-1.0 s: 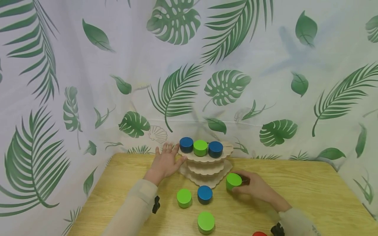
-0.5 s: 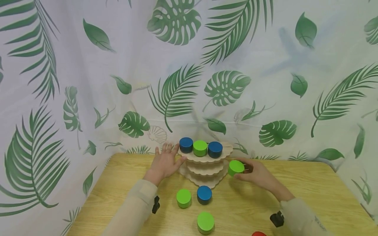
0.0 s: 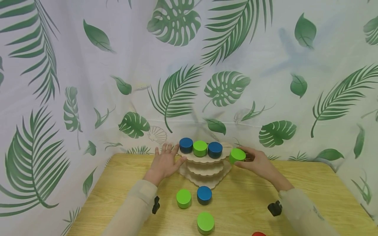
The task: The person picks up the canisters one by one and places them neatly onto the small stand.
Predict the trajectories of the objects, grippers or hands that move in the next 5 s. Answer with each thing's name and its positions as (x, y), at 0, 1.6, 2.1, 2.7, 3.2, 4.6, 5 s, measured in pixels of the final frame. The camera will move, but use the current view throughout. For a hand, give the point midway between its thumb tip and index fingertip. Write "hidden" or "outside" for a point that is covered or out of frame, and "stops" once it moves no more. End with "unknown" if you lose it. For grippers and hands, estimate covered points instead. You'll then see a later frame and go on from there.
green canister: (237, 156) (228, 145) stops
right hand: (237, 152) (231, 141) (229, 142) (232, 141) (237, 145) (251, 203) (257, 218)

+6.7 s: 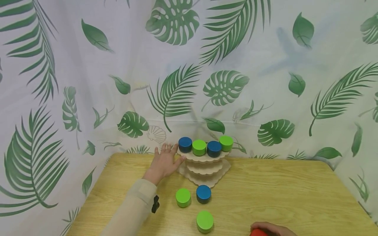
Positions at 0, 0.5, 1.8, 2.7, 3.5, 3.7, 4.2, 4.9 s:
red canister: (259, 233) (257, 230) (225, 191) (211, 178) (205, 172) (204, 172) (203, 170) (203, 169)
right hand: (257, 222) (255, 220) (225, 183) (214, 173) (209, 167) stops

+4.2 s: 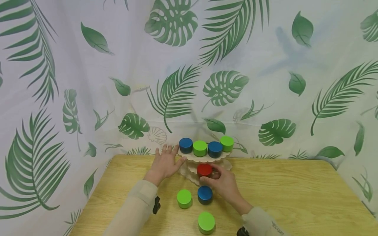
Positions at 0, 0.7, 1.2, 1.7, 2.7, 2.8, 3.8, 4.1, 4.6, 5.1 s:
red canister: (204, 171) (204, 170) (199, 168) (196, 166) stops
right hand: (209, 166) (211, 167) (207, 165) (206, 163) (205, 164) (206, 164) (212, 183) (212, 186) stops

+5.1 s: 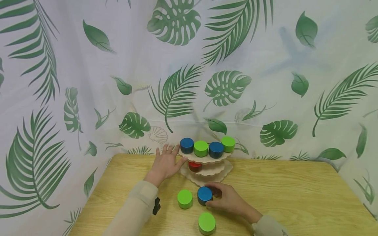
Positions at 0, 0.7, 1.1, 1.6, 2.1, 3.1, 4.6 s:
blue canister: (204, 195) (206, 187) (208, 179) (209, 174) (209, 172) (209, 169) (209, 168)
right hand: (210, 187) (211, 180) (212, 174) (214, 168) (213, 166) stops

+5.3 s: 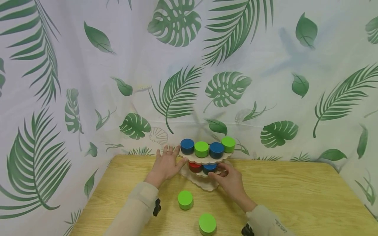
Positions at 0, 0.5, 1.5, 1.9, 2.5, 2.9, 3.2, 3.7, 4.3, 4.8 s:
green canister: (185, 200) (185, 200) (185, 200) (185, 200) (185, 199) (190, 198) (197, 194) (214, 184) (227, 174) (228, 169)
right hand: (216, 165) (217, 169) (199, 185) (195, 188) (192, 191) (196, 190) (203, 186) (218, 178) (230, 167) (231, 163)

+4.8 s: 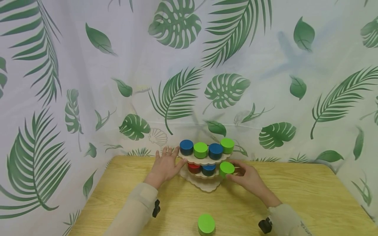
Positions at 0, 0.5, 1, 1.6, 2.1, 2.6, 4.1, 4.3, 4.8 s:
right hand: (230, 164) (230, 164) (229, 163) (229, 162) (229, 161) (229, 159) (228, 162) (229, 164) (227, 172)

